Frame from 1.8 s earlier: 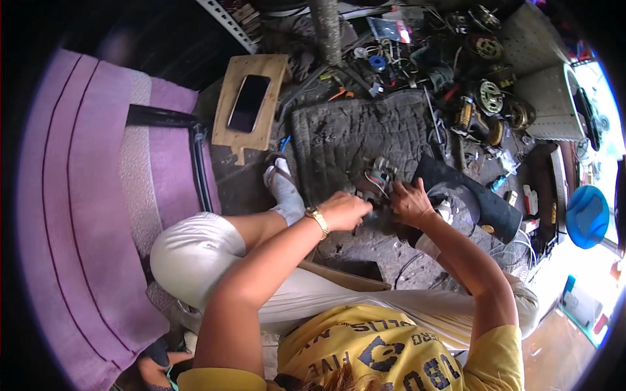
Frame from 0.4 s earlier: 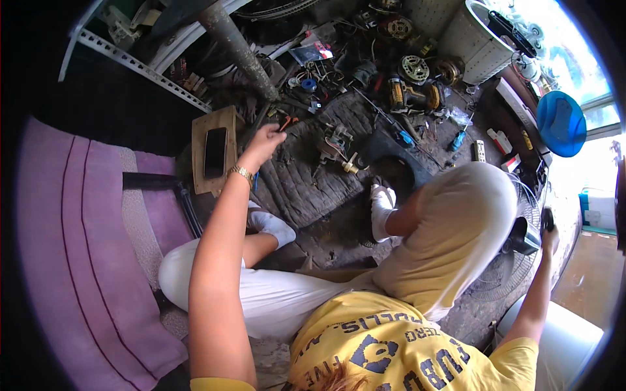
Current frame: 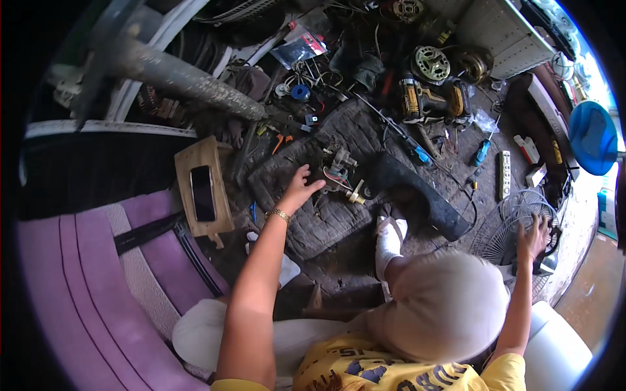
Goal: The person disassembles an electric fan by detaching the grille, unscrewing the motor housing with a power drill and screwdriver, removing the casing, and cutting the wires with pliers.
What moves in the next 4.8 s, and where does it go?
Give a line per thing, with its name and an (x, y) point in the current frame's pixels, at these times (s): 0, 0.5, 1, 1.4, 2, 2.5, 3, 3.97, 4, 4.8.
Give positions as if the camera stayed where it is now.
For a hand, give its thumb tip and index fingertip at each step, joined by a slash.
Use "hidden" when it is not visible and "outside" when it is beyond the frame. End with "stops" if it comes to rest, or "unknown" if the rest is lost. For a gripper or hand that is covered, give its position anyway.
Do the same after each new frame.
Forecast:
fan motor with black stand: (340, 171) (344, 169) (347, 182) (361, 182) (359, 198) (308, 205) (299, 174) (306, 132) (304, 133) (303, 119)
dark-handled cutting pliers: (387, 131) (387, 131) (387, 131) (387, 131) (387, 131) (387, 131) (387, 131) (400, 118) (399, 118) (435, 62)
round black perforated motor cover: (550, 235) (542, 201) hidden hidden hidden hidden hidden hidden hidden hidden
left hand: (323, 183)/(306, 167) (338, 186)/(330, 166) (339, 206)/(333, 170) (345, 197)/(343, 145) (340, 186)/(329, 132) (297, 193)/(274, 129) (277, 212)/(266, 120) (276, 178)/(279, 80) (276, 178)/(279, 80) (278, 130)/(282, 102)
right hand: (524, 227)/(536, 216) (410, 196)/(413, 169) (423, 210)/(422, 173) (444, 228)/(450, 178) (442, 210)/(456, 173) (390, 204)/(394, 146) (427, 112)/(426, 115) (410, 129)/(409, 127) (409, 129)/(408, 127) (453, 65)/(442, 51)

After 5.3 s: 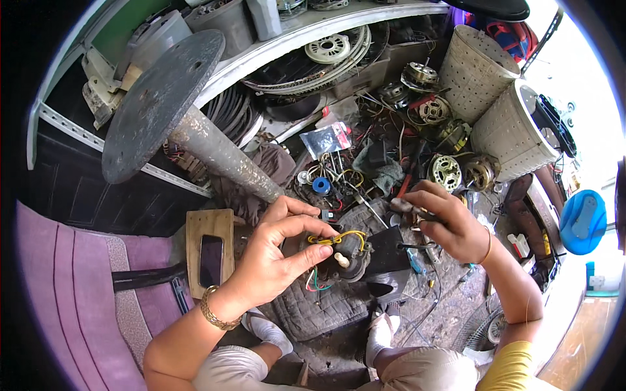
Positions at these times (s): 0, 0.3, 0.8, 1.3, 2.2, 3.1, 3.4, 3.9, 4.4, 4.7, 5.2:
fan motor with black stand: (344, 254) (345, 252) (346, 253) (350, 251) (356, 252) (359, 251) (356, 248) (356, 247) (366, 257) (362, 256) (364, 253)
dark-handled cutting pliers: (419, 211) (390, 228) (383, 229) (388, 236) (381, 232) (360, 226) (352, 226) (365, 223) (374, 226) (368, 225) (426, 183)
left hand: (330, 256)/(332, 234) (332, 255)/(335, 241) (334, 255)/(338, 238) (334, 252)/(340, 238) (346, 257)/(340, 236) (344, 262)/(338, 225) (340, 260)/(339, 218) (320, 251)/(338, 216) (334, 261)/(353, 226) (327, 259)/(346, 224) (344, 244)/(337, 238)
right hand: (419, 231)/(405, 207) (403, 234)/(397, 216) (394, 231)/(406, 214) (393, 248)/(399, 226) (392, 243)/(382, 216) (394, 233)/(375, 208) (389, 231)/(366, 209) (390, 224)/(371, 208) (380, 246)/(397, 209) (369, 246)/(390, 219) (420, 194)/(411, 180)

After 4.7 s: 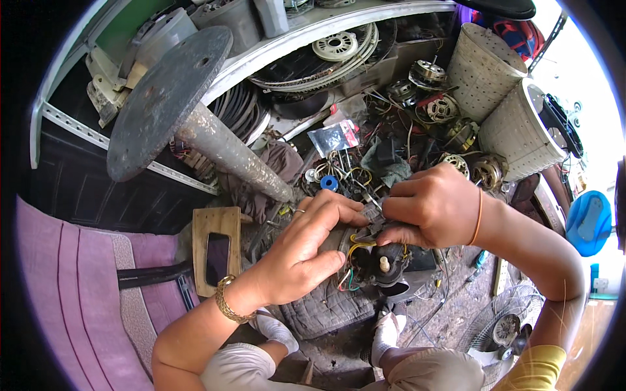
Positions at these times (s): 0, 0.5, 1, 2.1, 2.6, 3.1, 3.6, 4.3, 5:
fan motor with black stand: (374, 256) (375, 253) (360, 250) (354, 245) (353, 246) (354, 248) (355, 247) (356, 248) (362, 260)
dark-handled cutting pliers: (381, 225) (436, 182) (411, 223) (407, 218) (408, 218) (410, 219) (410, 220) (412, 226) (477, 207)
left hand: (338, 259)/(358, 223) (355, 243)/(348, 237) (341, 251)/(334, 229) (342, 258)/(333, 246) (337, 255)/(331, 251) (329, 251)/(338, 249) (333, 247)/(342, 229) (342, 245)/(336, 236) (348, 279)/(356, 229)
right hand: (380, 245)/(402, 218) (430, 194)/(422, 179) (400, 233)/(401, 223) (395, 235)/(396, 219) (395, 236)/(396, 218) (398, 236)/(396, 219) (398, 235)/(396, 219) (397, 245)/(398, 232) (471, 218)/(474, 201)

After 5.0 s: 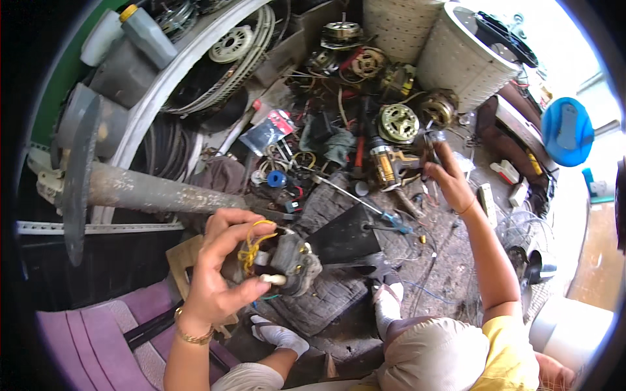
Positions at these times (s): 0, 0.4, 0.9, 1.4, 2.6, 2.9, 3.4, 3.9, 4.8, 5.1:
fan motor with black stand: (282, 262) (292, 262) (293, 273) (297, 296) (362, 382) (360, 385) (363, 384) (365, 377) (348, 374) (353, 372)
yellow and black cordless drill: (399, 163) (399, 163) (399, 163) (411, 168) hidden hidden hidden hidden (387, 364) (354, 327)
dark-handled cutting pliers: (430, 152) (387, 198) hidden hidden hidden hidden hidden hidden hidden hidden
small dark fan capacitor: (286, 252) (293, 251) (308, 267) (313, 284) hidden hidden hidden hidden hidden hidden
left hand: (269, 287)/(269, 231) (293, 300)/(284, 240) (292, 310)/(304, 250) (307, 335)/(303, 272) outside/(375, 377) outside/(373, 381) (363, 390)/(373, 381) (346, 373)/(366, 371) (359, 379)/(356, 366) (356, 377)/(350, 362)
right hand: (426, 166)/(426, 147) (381, 206)/(383, 196) (414, 167)/(401, 144) (413, 182)/(417, 148) outside outside outside outside (384, 369)/(362, 351) (345, 325)/(325, 317)

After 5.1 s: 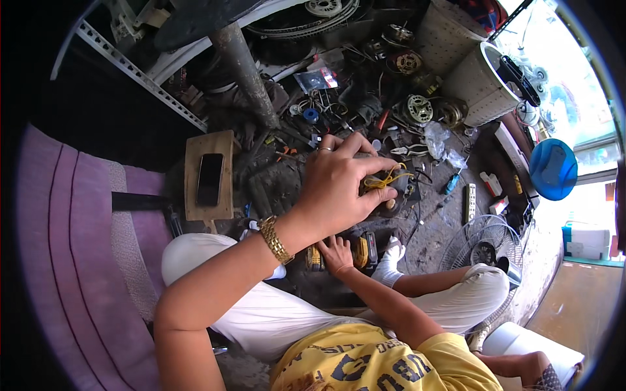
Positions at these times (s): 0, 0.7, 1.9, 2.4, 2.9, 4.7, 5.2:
fan motor with black stand: (388, 186) (391, 186) (333, 202) (313, 187) (309, 175) (315, 157) (328, 162)
small dark fan capacitor: hidden (410, 182) (362, 140) (316, 152) (306, 160) hidden hidden
left hand: (387, 197)/(391, 169) (392, 191)/(389, 167) (342, 239)/(337, 197) (323, 224)/(321, 189) (319, 205)/(314, 175) (291, 177)/(301, 128) (319, 204)/(310, 133)
right hand: (329, 250)/(314, 236) (415, 203)/(420, 170) (365, 142)/(366, 141) (317, 151)/(319, 157) (308, 155)/(306, 161) (478, 246)/(481, 241) (428, 172)/(428, 137)

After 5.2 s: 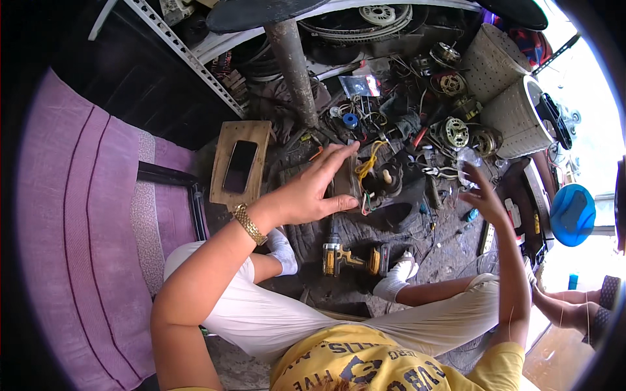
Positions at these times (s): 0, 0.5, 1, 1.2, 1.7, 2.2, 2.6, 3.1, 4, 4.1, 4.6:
fan motor with black stand: (372, 176) (344, 168) (361, 194) (359, 206) (364, 211) (389, 199) (377, 191) (376, 188) (376, 186) (383, 188) (378, 190)
short blue-handled screwdriver: (472, 214) (472, 214) (472, 214) (472, 214) (472, 214) (472, 214) (472, 214) (472, 214) (471, 214) (480, 216) (474, 170)
left hand: (355, 214)/(359, 144) (335, 198)/(329, 136) (344, 223)/(358, 156) (340, 223)/(356, 180) (347, 225)/(351, 186) (378, 220)/(377, 184) (362, 206)/(366, 201) (372, 189)/(364, 170) (378, 203)/(376, 172) (386, 203)/(384, 172) (381, 204)/(379, 173)
right hand: (459, 200)/(465, 165) (393, 201)/(392, 153) (431, 227)/(445, 174) (437, 233)/(457, 186) (444, 225)/(458, 172) (437, 184)/(429, 141) (422, 178)/(430, 179) (410, 197)/(407, 210) (466, 215)/(473, 217) (475, 219)/(480, 219) (450, 185)/(446, 174)

